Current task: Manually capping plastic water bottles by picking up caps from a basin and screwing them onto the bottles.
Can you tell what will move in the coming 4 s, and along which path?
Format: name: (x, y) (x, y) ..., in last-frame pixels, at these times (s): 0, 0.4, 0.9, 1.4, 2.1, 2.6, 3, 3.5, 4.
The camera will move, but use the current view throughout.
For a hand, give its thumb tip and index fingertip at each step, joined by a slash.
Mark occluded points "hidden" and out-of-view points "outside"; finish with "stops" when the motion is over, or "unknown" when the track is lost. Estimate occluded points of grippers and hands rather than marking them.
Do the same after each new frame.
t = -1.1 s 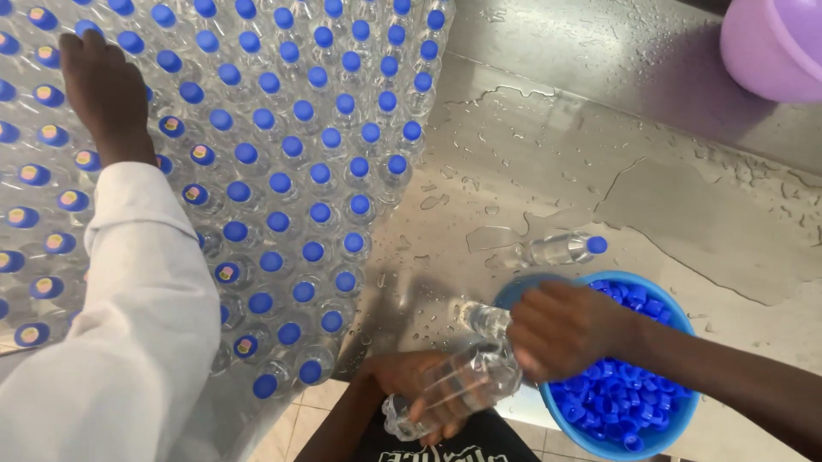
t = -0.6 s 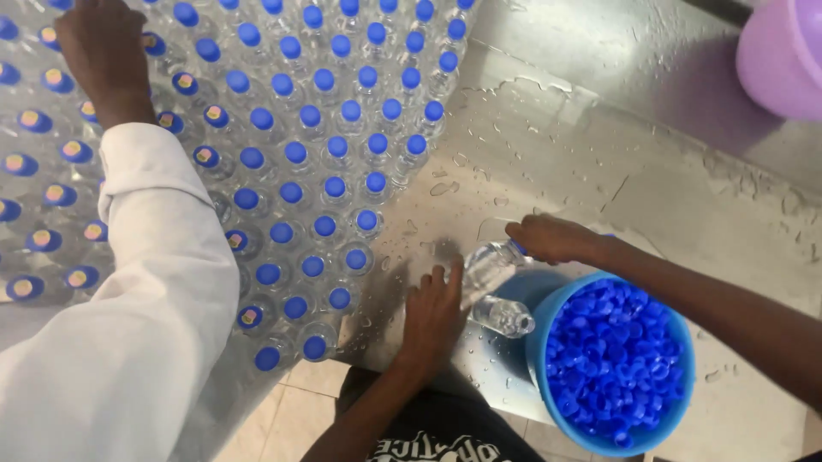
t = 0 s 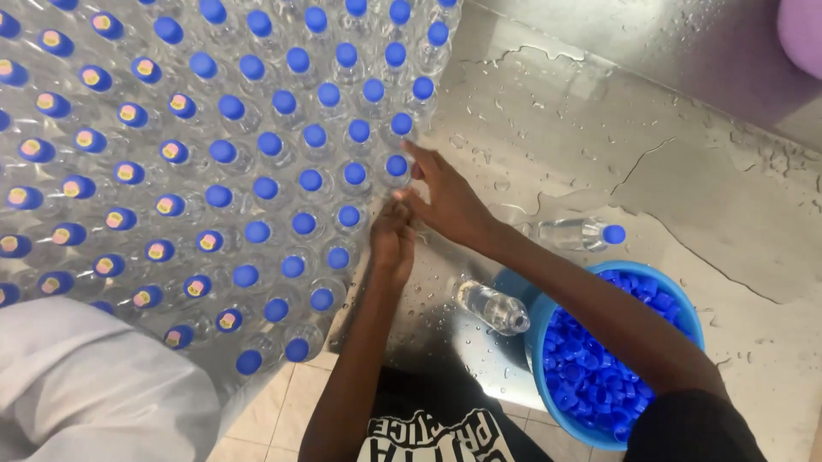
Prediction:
clear water bottle with blue cap: (573, 235) (573, 235) (560, 228) (511, 260) (450, 266) (482, 348) (468, 450) (503, 308) (398, 233)
left hand: (406, 204)/(399, 189) (413, 201)/(392, 185) (445, 257)/(433, 233) (496, 298)/(478, 233) (461, 314)/(436, 259) (465, 403)/(478, 320) outside/(474, 453) (478, 360)/(464, 295) (440, 311)/(402, 258)
right hand: (405, 192)/(404, 154) (579, 214)/(612, 171) (566, 247)/(580, 208) (530, 267)/(549, 191) (502, 232)/(477, 211) (531, 305)/(548, 316) outside/(561, 424) (524, 252)/(548, 277) (391, 225)/(405, 210)

